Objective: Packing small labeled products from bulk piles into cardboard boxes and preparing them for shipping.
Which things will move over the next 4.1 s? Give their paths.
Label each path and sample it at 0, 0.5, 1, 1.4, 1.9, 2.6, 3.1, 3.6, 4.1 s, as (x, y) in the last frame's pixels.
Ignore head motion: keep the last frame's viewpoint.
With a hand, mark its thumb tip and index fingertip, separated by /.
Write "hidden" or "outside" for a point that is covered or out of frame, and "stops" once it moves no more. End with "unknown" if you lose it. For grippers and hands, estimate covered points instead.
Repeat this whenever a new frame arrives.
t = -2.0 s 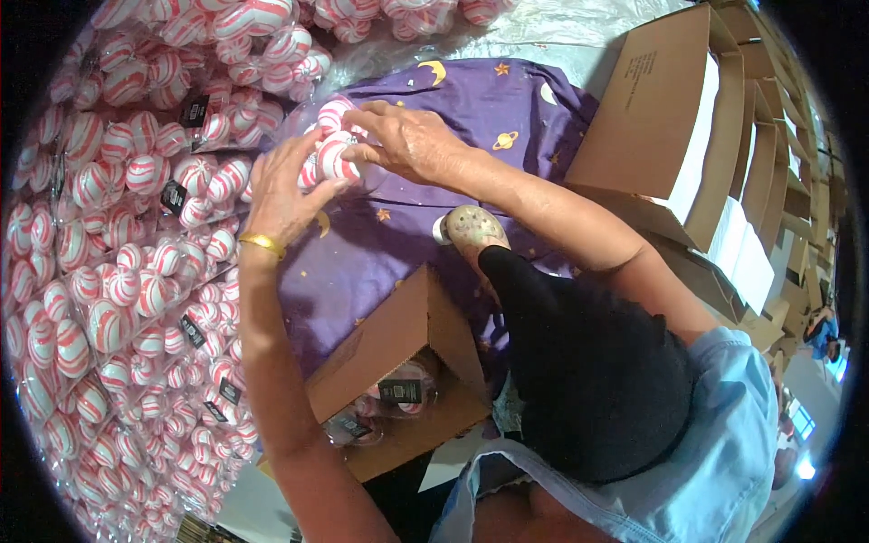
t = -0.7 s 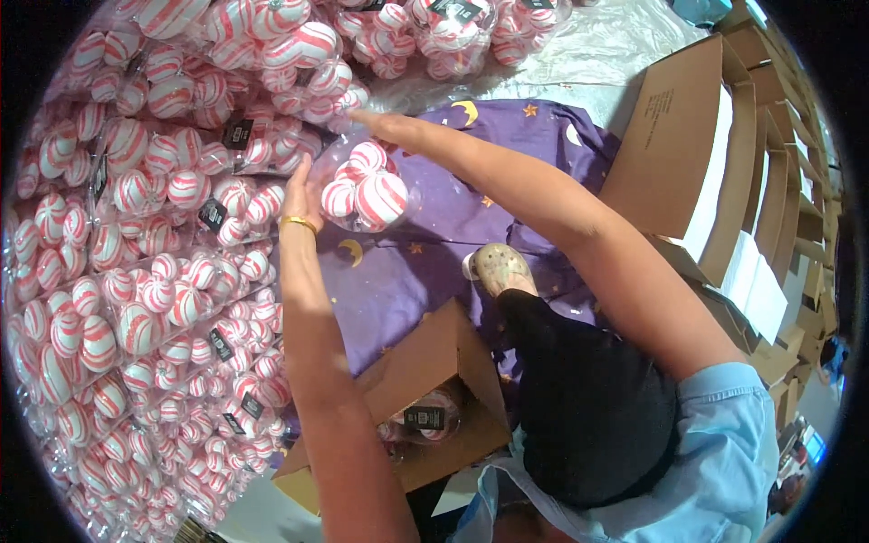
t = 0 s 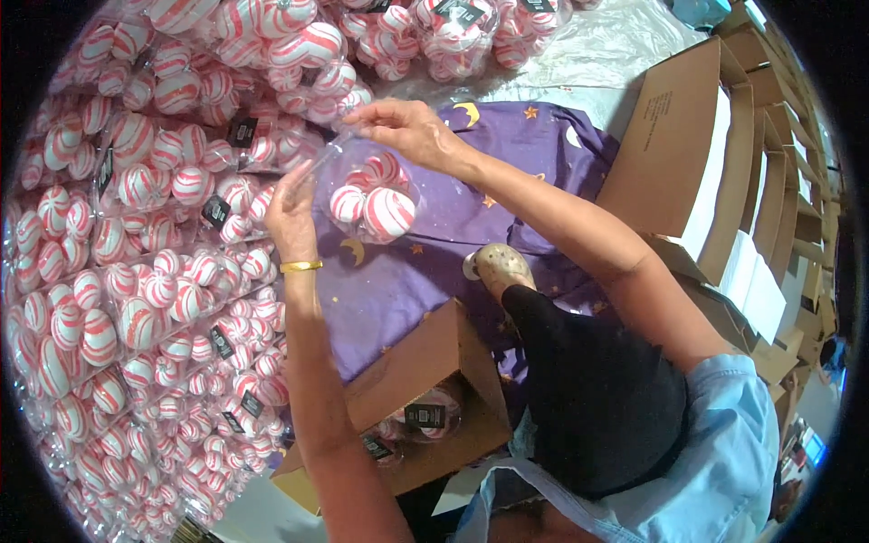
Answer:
left hand: (311, 182)/(306, 167) (342, 221)/(323, 194) (361, 245)/(336, 209) (348, 243)/(324, 219) (320, 223)/(326, 212) (305, 214)/(316, 192) (310, 219)/(324, 223) (294, 197)/(310, 190) (304, 196)/(305, 176)
right hand: (364, 138)/(350, 123) (410, 229)/(386, 171) (403, 236)/(383, 189) (399, 225)/(378, 197) (397, 224)/(376, 205) (389, 228)/(374, 199) (390, 226)/(374, 200) (390, 232)/(374, 211) (386, 231)/(369, 206)

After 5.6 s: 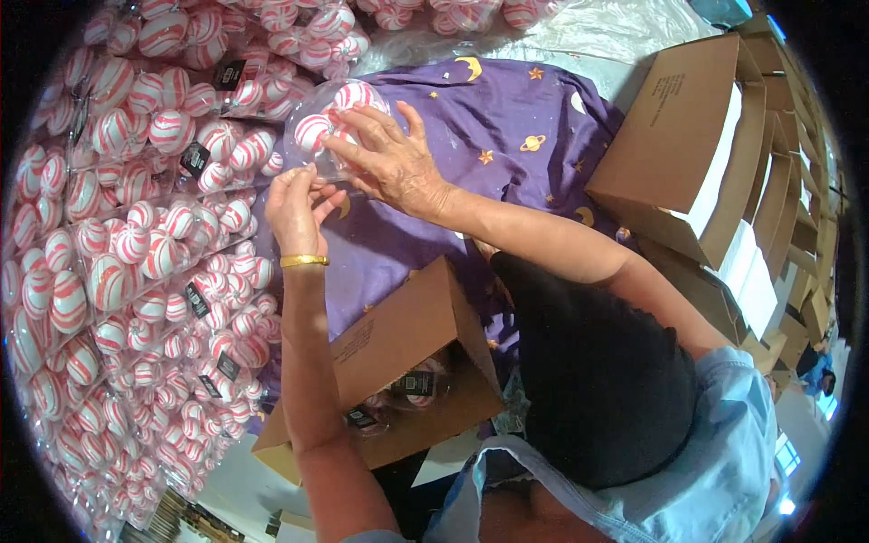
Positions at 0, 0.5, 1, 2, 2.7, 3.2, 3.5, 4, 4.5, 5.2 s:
clear plastic tube of red-and-white striped ornaments: (338, 132) (340, 125) (348, 120) (345, 122) (351, 127) (360, 123) (361, 114) (357, 122) (350, 121) (342, 117)
left hand: (308, 169)/(309, 172) (296, 135)/(289, 123) (293, 124)/(287, 102) (284, 111)/(299, 106) (325, 114)/(315, 83) (377, 137)/(353, 88) (376, 148)/(355, 89) (360, 182)/(359, 98) (346, 167)/(343, 111) (358, 161)/(343, 116)
right hand: (353, 175)/(328, 142) (349, 182)/(330, 147) (379, 102)/(379, 82) (350, 77)/(353, 79) (346, 102)/(340, 74) (352, 91)/(344, 79) (369, 132)/(378, 76) (370, 164)/(360, 97) (373, 164)/(353, 121) (379, 153)/(355, 136)

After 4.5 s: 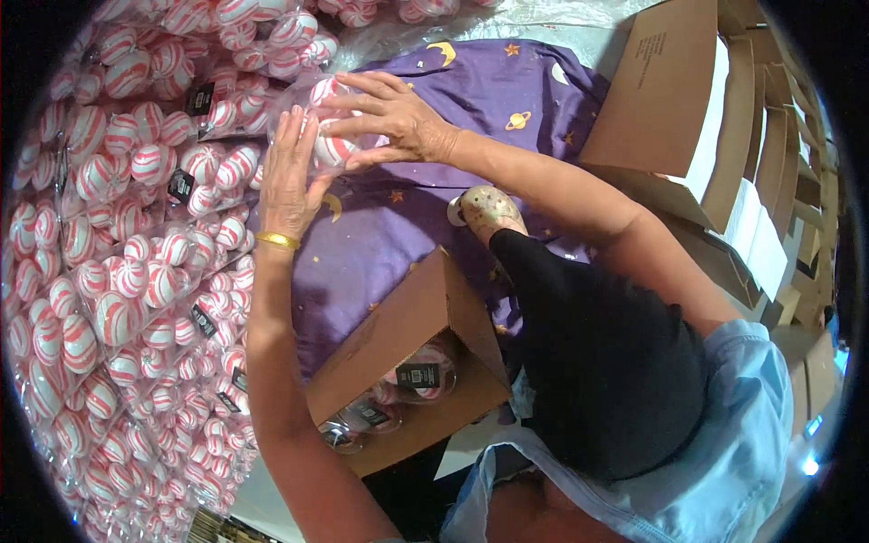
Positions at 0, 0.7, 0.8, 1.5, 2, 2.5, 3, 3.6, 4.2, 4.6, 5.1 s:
clear plastic tube of red-and-white striped ornaments: (324, 126) (317, 123) (315, 124) (307, 124) (306, 120) (305, 139) (303, 152) (380, 124) (356, 165) (384, 115) (685, 195)
left hand: (329, 171)/(315, 118) (340, 163)/(317, 122) (341, 165)/(317, 123) (310, 167)/(295, 131) (330, 170)/(292, 133) (303, 161)/(266, 130) (265, 187)/(241, 165) (329, 177)/(351, 157) (318, 193)/(332, 176) (271, 158)/(288, 150) outside/(807, 422)
right hand: (354, 165)/(327, 126) (359, 153)/(331, 140) (356, 156)/(329, 143) (342, 164)/(317, 149) (346, 163)/(323, 144) (352, 110)/(352, 112) (355, 114)/(355, 132) (365, 180)/(342, 129) (341, 157)/(352, 97) (470, 78)/(467, 53) (699, 148)/(595, 120)

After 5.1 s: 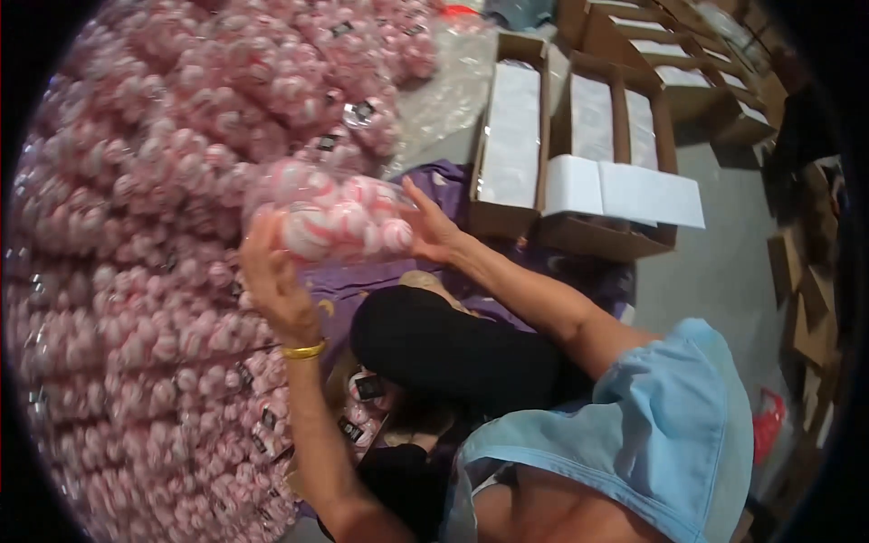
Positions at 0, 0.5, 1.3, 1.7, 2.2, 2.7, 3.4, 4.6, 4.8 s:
clear plastic tube of red-and-white striped ornaments: (330, 214) (311, 270) (338, 416) (404, 440) (405, 421) (403, 451) (477, 513) (460, 494) (459, 492)
left hand: (270, 254)/(266, 226) (278, 307)/(203, 264) (259, 443)/(280, 367) (259, 390)/(310, 337) (262, 375)/(296, 318) (377, 531)/(294, 445) (391, 537)/(428, 483) (396, 539)/(385, 501) (387, 535)/(390, 503)
right hand: (405, 182)/(361, 207) (382, 213)/(335, 242) (431, 361)/(411, 319) (438, 446)/(390, 445) (444, 440)/(384, 411) (416, 442)/(338, 362) (517, 495)/(466, 474) (407, 488)/(383, 488) (403, 490)/(378, 488)

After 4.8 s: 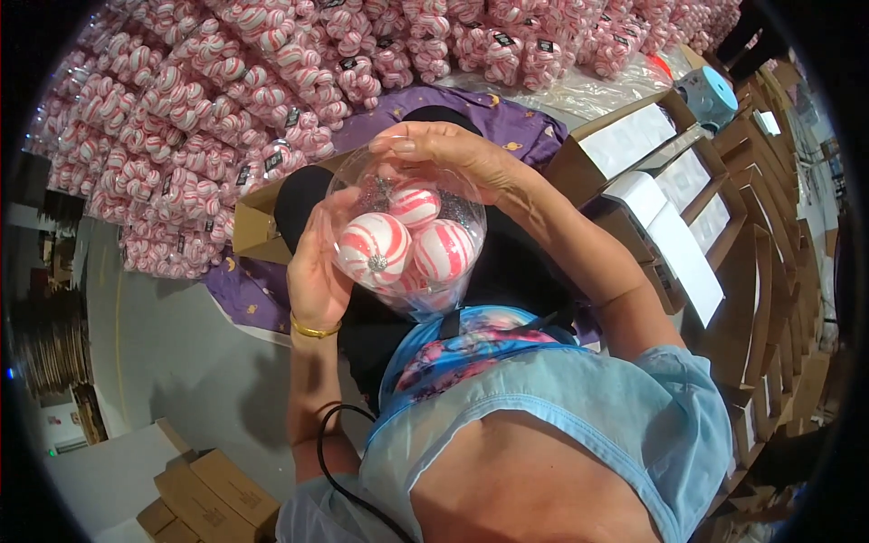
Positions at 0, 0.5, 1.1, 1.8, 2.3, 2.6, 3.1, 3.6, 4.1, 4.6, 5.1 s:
clear plastic tube of red-and-white striped ornaments: (409, 231) (407, 231) (413, 230) (413, 232) (402, 242) (410, 241) (418, 246) (413, 248) (414, 241) (386, 291) (354, 338)
left hand: (309, 216)/(346, 194) (311, 227)/(326, 234) (322, 248)/(336, 235) (314, 216)/(340, 196) (301, 231)/(332, 210) (303, 226)/(333, 196) (305, 204)/(322, 181) (339, 243)/(346, 207) (339, 232)/(344, 221) (320, 309)/(323, 288) (295, 374)/(307, 329)
right hand: (398, 146)/(368, 152) (398, 144)/(371, 155) (410, 130)/(379, 144) (396, 144)/(385, 160) (380, 139)/(370, 162) (402, 155)/(383, 165) (405, 170)/(387, 164) (421, 198)/(426, 178) (436, 155)/(430, 157) (380, 206)/(376, 203) (331, 289)/(316, 280)

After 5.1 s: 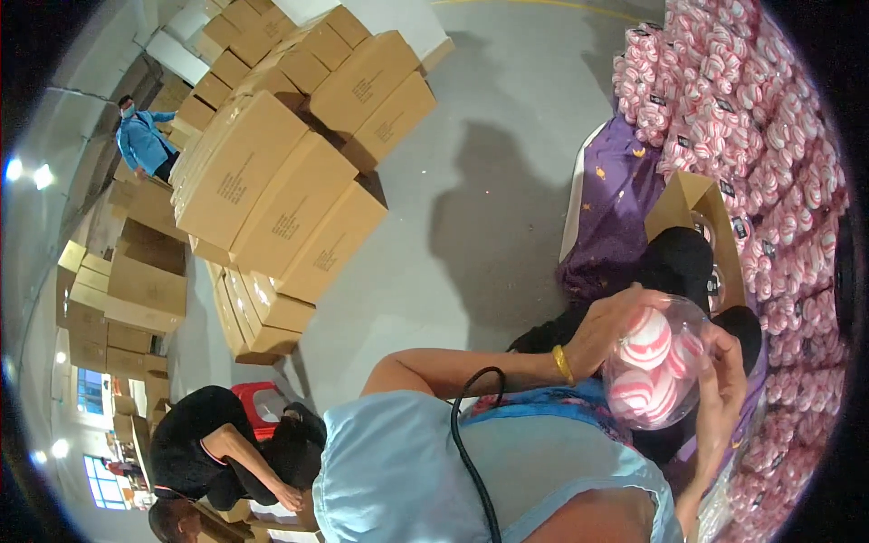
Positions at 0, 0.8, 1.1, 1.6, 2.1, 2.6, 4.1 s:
clear plastic tube of red-and-white striped ornaments: (656, 361) (657, 353) (654, 355) (649, 353) (639, 355) (642, 354) (639, 365)
left hand: (631, 290)/(661, 305) (630, 288)/(650, 293) (626, 286)/(647, 292) (621, 285)/(645, 290) (597, 314)/(612, 303) (596, 301)/(613, 294) (614, 296)/(636, 314)
right hand: (704, 357)/(706, 335) (689, 314)/(688, 296) (683, 296)/(674, 290) (674, 293)/(659, 296) (672, 295)/(659, 297) (654, 292)/(648, 296) (680, 332)/(667, 320)

